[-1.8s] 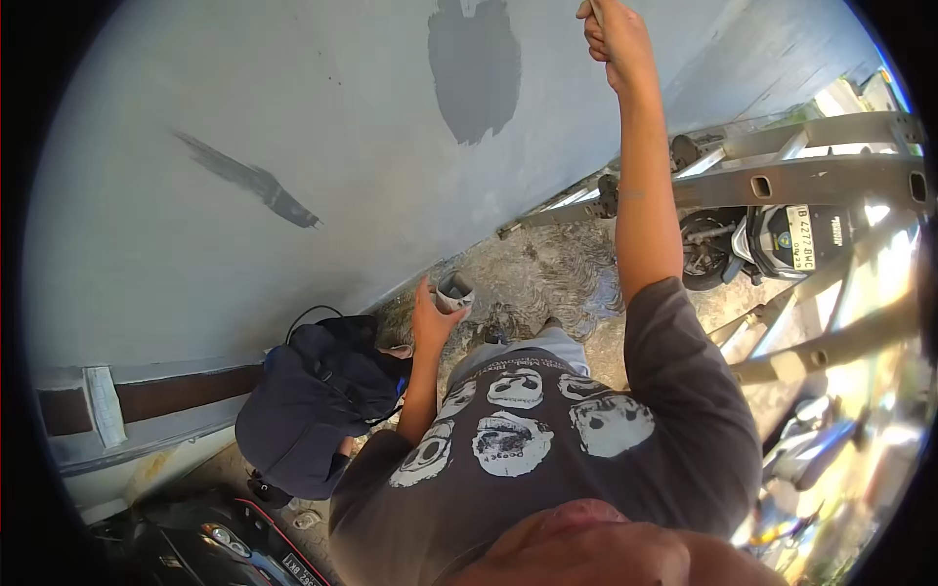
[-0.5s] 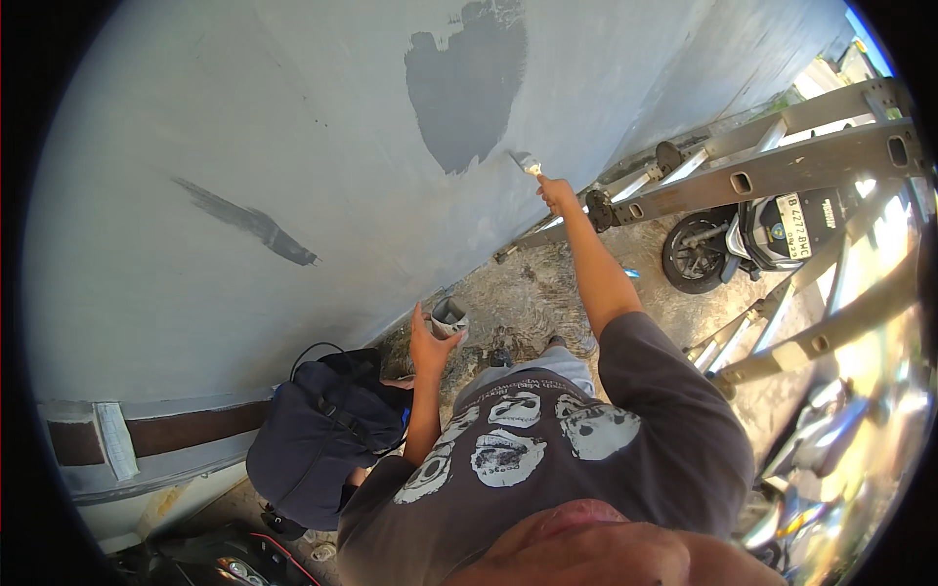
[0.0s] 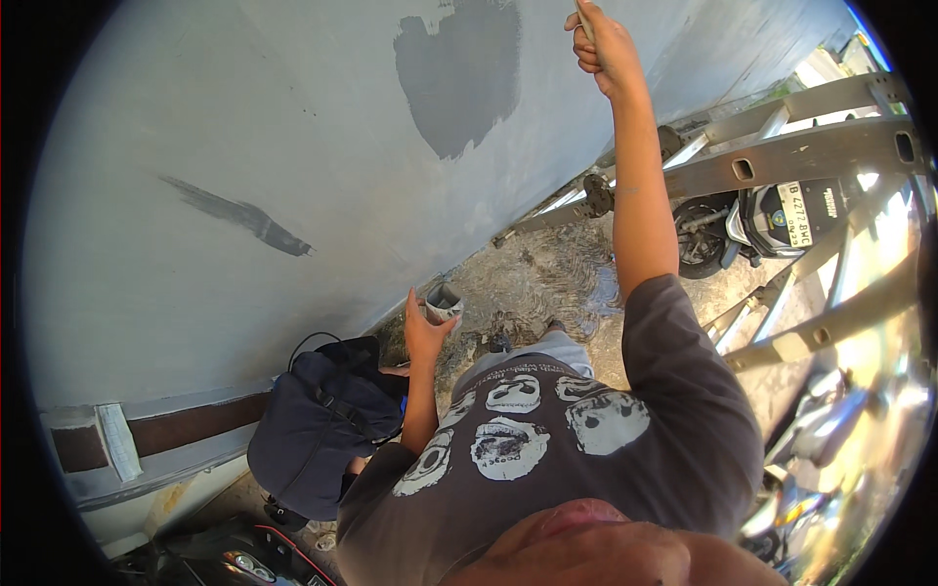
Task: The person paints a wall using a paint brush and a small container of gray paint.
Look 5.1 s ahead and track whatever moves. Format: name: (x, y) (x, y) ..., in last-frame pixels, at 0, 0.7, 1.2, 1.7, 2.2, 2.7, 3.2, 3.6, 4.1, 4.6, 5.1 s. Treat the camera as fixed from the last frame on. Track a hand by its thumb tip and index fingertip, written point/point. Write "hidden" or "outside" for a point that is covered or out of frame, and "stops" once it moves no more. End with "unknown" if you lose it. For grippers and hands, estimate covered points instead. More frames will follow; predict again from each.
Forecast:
paint brush with cream handle: (585, 22) (506, 148) (445, 199) (554, 149) (452, 208) (465, 179) (501, 153) (499, 155) (582, 116) (455, 53) (459, 224)
small gray paint container: (441, 303) (440, 312) (451, 325) (475, 342) (439, 336) (434, 318) (429, 310) (425, 308) (444, 287) (426, 296) (435, 310)
left hand: (456, 319)/(408, 289) (452, 328)/(410, 297) (467, 339)/(420, 311) (497, 352)/(445, 337) (462, 342)/(407, 332) (448, 334)/(401, 306) (439, 328)/(398, 292) (437, 326)/(394, 290) (453, 307)/(415, 267) (438, 315)/(399, 279) (445, 329)/(409, 286)
right hand: (581, 9)/(568, 32) (518, 160)/(515, 164) (457, 214)/(456, 207) (551, 165)/(545, 165) (465, 217)/(463, 215) (473, 198)/(472, 191) (514, 166)/(516, 160) (506, 173)/(508, 167) (583, 130)/(589, 128) (474, 93)/(478, 65) (466, 236)/(468, 220)

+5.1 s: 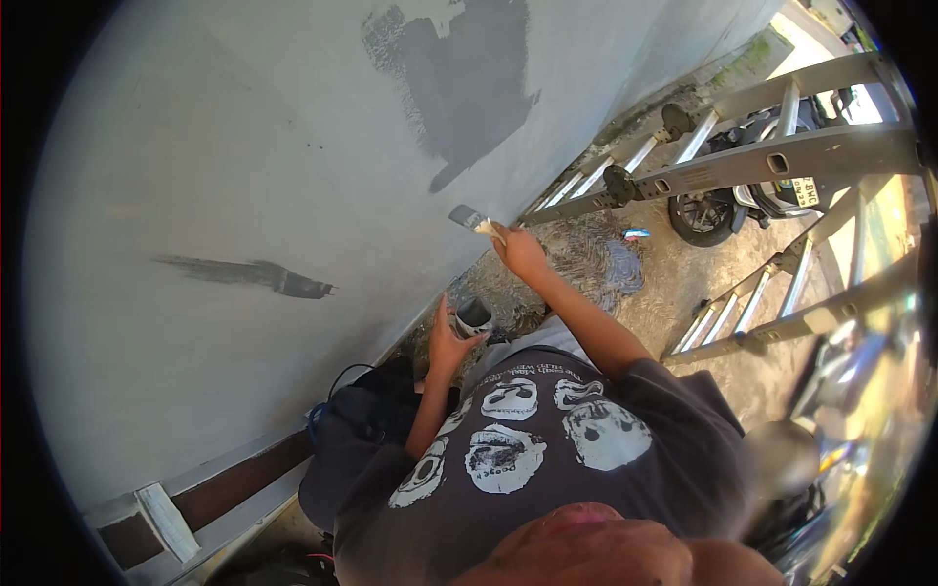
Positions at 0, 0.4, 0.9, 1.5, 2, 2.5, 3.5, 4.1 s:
paint brush with cream handle: (484, 226) (511, 33) (455, 193) (473, 197) (470, 37) (462, 219) (433, 196) (425, 189)
right hand: (493, 238)/(493, 220) (503, 27)/(508, 2) (474, 211)/(470, 196) (488, 217)/(486, 203) (491, 72)/(493, 49) (476, 230)/(476, 220) (449, 204)/(449, 190) (447, 220)/(448, 201)

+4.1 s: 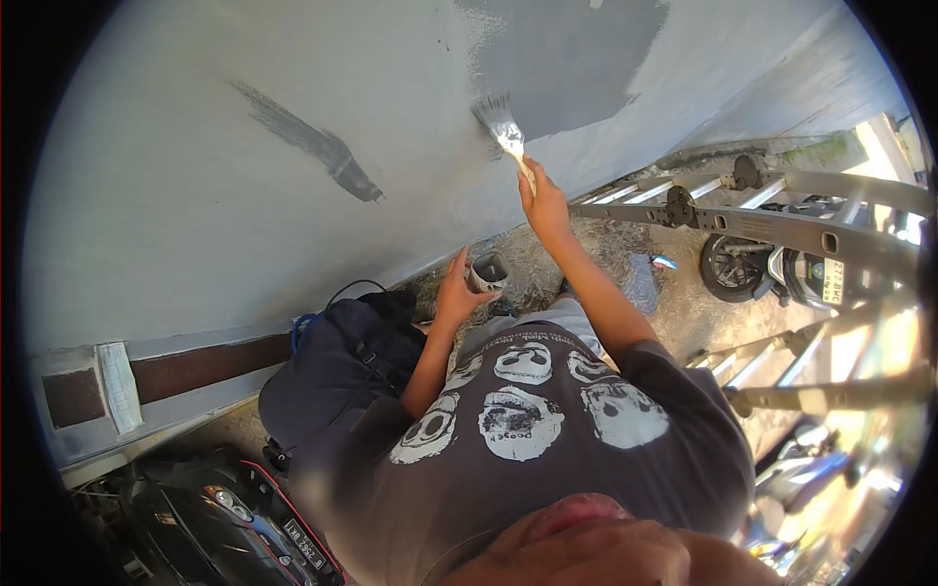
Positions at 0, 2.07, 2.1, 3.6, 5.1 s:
paint brush with cream handle: (510, 139) (519, 234) (517, 235) (514, 231) (566, 236)
small gray paint container: (485, 274) (481, 233) (479, 234) (498, 237) (520, 235)
left hand: (497, 294)/(464, 246) (483, 260)/(452, 217) (482, 261)/(450, 218) (501, 265)/(475, 218) (508, 258)/(505, 220)
right hand: (519, 176)/(527, 158) (538, 235)/(546, 238) (537, 236)/(546, 239) (526, 238)/(535, 241) (592, 251)/(598, 249)

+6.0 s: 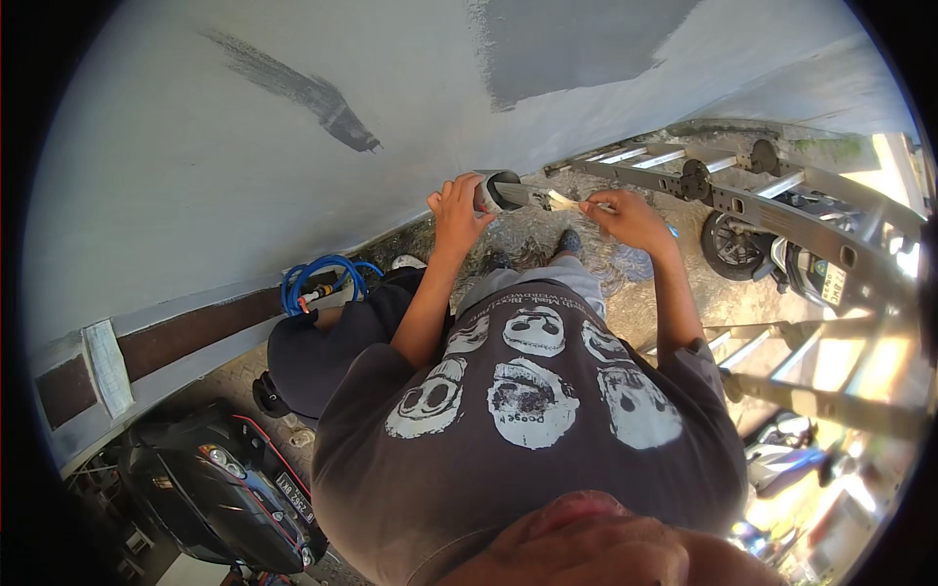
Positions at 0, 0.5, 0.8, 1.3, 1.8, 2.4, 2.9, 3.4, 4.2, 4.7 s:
paint brush with cream handle: (551, 199) (563, 195) (581, 187) (551, 78) outside (515, 81) outside (536, 67) outside (818, 35)
small gray paint container: (498, 192) (503, 192) (500, 187) (487, 199) (479, 210) (467, 217) (479, 215) (478, 241) (486, 271) (488, 268)
left hand: (493, 217)/(482, 178) (497, 218)/(491, 180) (491, 213)/(483, 175) (486, 223)/(470, 188) (483, 234)/(461, 199) (474, 240)/(449, 208) (483, 239)/(459, 208) (489, 262)/(458, 235) (497, 289)/(466, 267) (501, 287)/(467, 266)
right hand: (583, 209)/(588, 215) (587, 199)/(599, 208) (608, 190)/(622, 207) (573, 140)/(582, 145) (561, 47)/(572, 38) (535, 109)/(531, 123) (586, 13)/(565, 25) (550, 98)/(542, 108) outside (817, 45)/(820, 55)

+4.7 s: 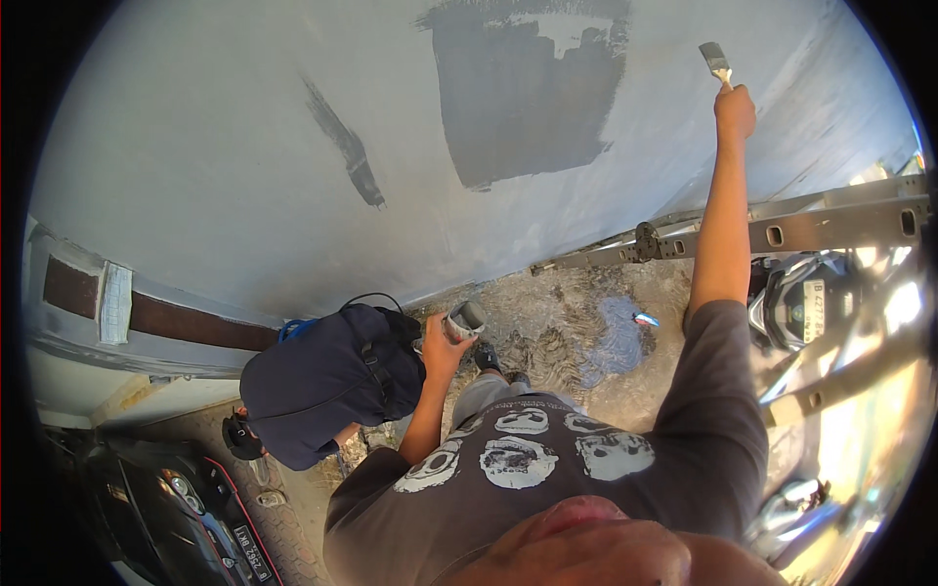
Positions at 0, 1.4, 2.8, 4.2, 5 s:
paint brush with cream handle: (721, 72) (466, 95) (568, 129) (565, 98) outside
right hand: (721, 80)/(729, 89) (494, 122)/(499, 113) (574, 136)/(582, 129) (611, 97)/(615, 89) (628, 6)/(614, 1)

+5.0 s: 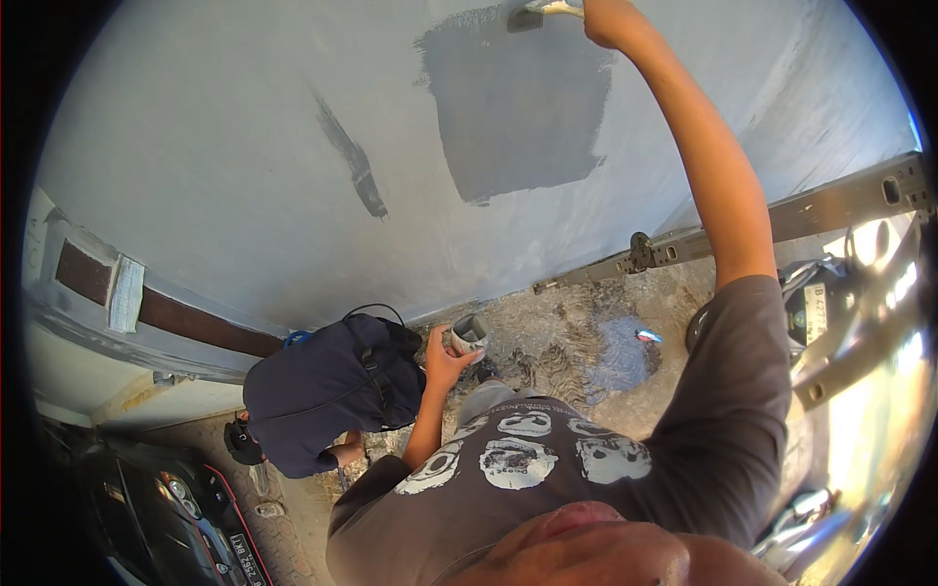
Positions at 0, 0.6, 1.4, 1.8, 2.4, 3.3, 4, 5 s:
paint brush with cream handle: (551, 7) (491, 17) hidden hidden hidden (457, 214) (483, 283) (459, 204)
small gray paint container: (466, 335) (466, 338) (461, 346) (464, 347) (463, 356) (453, 364) (432, 381) (431, 367)
left hand: (476, 353)/(449, 330) (477, 355)/(449, 331) (471, 361)/(445, 339) (473, 364)/(448, 340) (472, 372)/(445, 350) (465, 379)/(438, 358) (440, 393)/(416, 370) (440, 386)/(416, 361)
right hand: (600, 21)/(588, 17) (557, 34)/(554, 33) outside outside outside (482, 214)/(473, 202) (486, 300)/(496, 303) (467, 229)/(466, 216)

